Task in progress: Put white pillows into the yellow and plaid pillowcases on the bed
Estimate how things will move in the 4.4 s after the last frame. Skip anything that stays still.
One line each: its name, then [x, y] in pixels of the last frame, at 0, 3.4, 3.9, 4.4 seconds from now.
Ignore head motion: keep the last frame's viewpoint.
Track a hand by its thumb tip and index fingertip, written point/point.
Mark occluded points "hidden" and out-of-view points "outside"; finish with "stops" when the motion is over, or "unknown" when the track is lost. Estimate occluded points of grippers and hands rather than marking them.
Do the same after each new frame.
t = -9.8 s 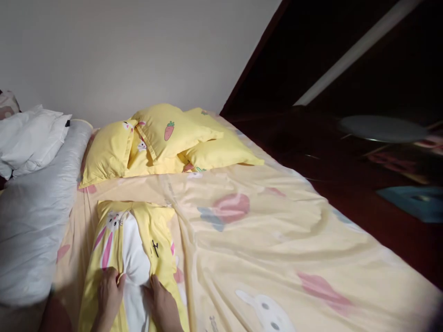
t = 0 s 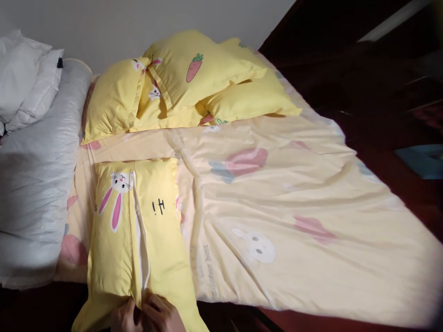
yellow bunny-print pillowcase: [149, 244] hidden [138, 209] [141, 197]

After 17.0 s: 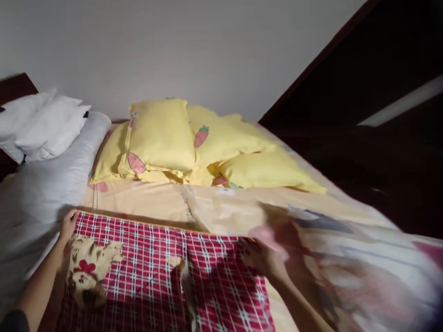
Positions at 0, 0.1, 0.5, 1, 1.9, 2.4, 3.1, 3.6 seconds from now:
red plaid pillowcase: [163, 277] [157, 277] [159, 276] [155, 275] [156, 295] [153, 293] stops
right hand: [244, 238]/[245, 240] [224, 228]/[229, 226] [152, 239]/[151, 223] [204, 245]/[203, 233] outside/[196, 315] outside outside/[203, 324] outside

